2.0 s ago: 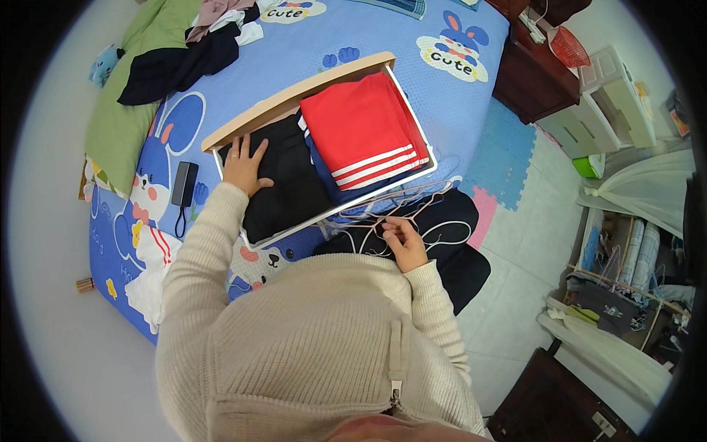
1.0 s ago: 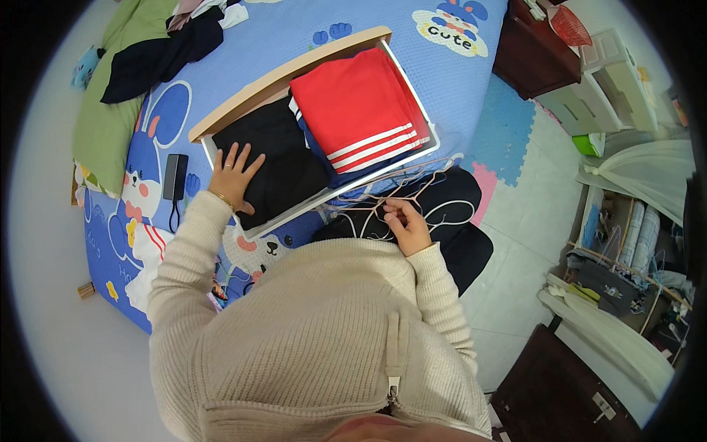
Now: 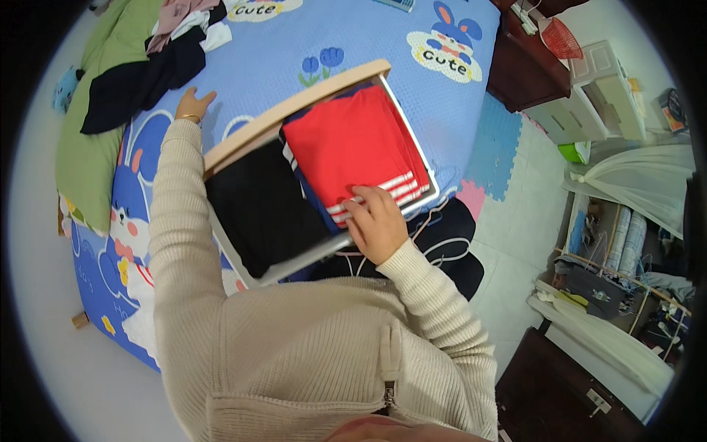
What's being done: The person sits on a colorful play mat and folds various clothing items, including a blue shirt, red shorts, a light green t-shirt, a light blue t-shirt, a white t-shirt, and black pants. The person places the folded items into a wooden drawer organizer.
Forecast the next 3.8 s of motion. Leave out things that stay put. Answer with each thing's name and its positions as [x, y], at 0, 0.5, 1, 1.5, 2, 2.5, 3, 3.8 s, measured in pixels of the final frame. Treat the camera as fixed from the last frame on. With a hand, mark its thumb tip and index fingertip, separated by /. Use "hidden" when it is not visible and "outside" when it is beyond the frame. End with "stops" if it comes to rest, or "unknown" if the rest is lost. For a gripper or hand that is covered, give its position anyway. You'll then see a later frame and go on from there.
navy blue pants: [144, 82] [149, 75] [271, 9] [502, 147] [523, 289] [570, 386] [567, 420] [573, 416]
red shorts with white stripes: [353, 152] [361, 166] [359, 164] [377, 153] stops
left hand: [214, 92]/[196, 85] [198, 81]/[193, 78] [319, 55]/[321, 51] [434, 307]/[427, 311] [494, 202]/[505, 178] [543, 303]/[539, 293] [541, 294]/[566, 277] [572, 297]/[587, 276]
right hand: [355, 220]/[352, 204] [342, 202]/[343, 175] [341, 201]/[341, 176] [477, 174]/[467, 115] [501, 327]/[512, 315] [532, 334]/[552, 331] [536, 356]/[564, 290] [550, 365]/[575, 348]

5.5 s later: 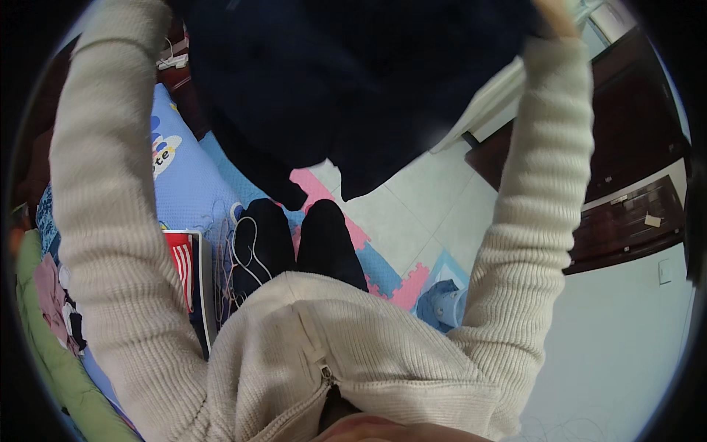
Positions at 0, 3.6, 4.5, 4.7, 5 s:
navy blue pants: [353, 83] [421, 72] [385, 291] [358, 267] [331, 241]
right hand: outside [593, 33]/[593, 15] [470, 304]/[475, 291] [424, 195]/[415, 179] [330, 222]/[324, 201]

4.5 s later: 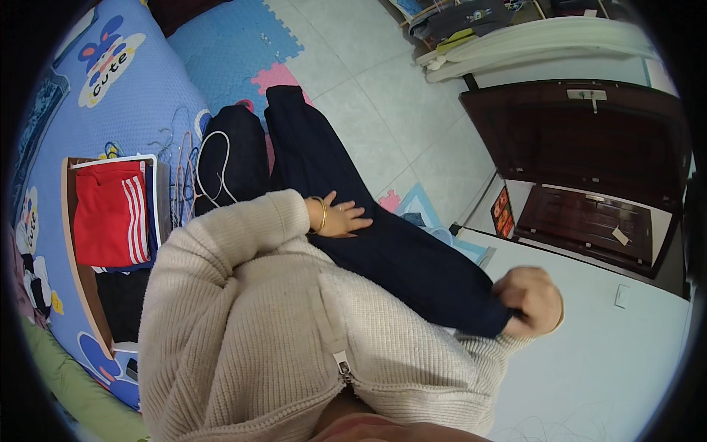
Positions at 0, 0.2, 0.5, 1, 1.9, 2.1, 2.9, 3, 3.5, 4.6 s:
navy blue pants: [381, 243] [351, 207] [314, 162] [315, 161] [325, 196] [324, 203] [327, 161] [318, 165] [325, 167] [319, 161]
left hand: [347, 236]/[363, 222] [330, 229]/[343, 218] [302, 197]/[304, 191] [296, 187]/[299, 197] [309, 270]/[300, 264] [300, 214]/[295, 218] [296, 146]/[285, 116] [285, 143]/[270, 126] [306, 192]/[286, 153] [314, 196]/[298, 199]
right hand: [494, 305]/[503, 293] [474, 162]/[470, 140] [319, 142]/[315, 116] [342, 171]/[354, 159] [362, 215]/[355, 198] [354, 215]/[343, 202] [356, 176]/[352, 171] [352, 174]/[349, 172] [353, 178]/[360, 175] [303, 161]/[303, 139]

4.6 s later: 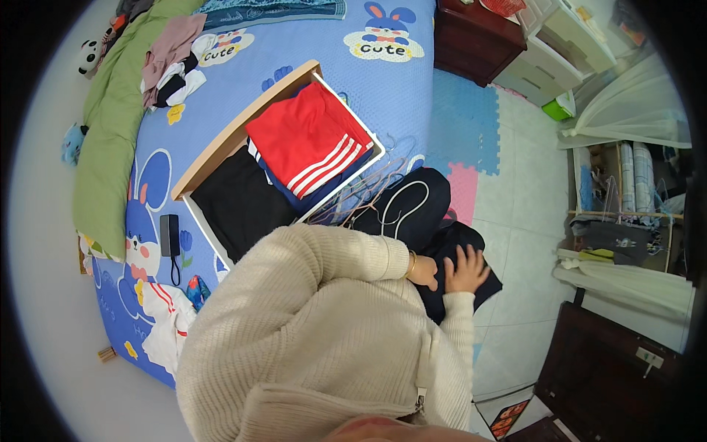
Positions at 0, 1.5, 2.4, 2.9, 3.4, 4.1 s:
navy blue pants: [458, 271] hidden [449, 279] [444, 273] stops

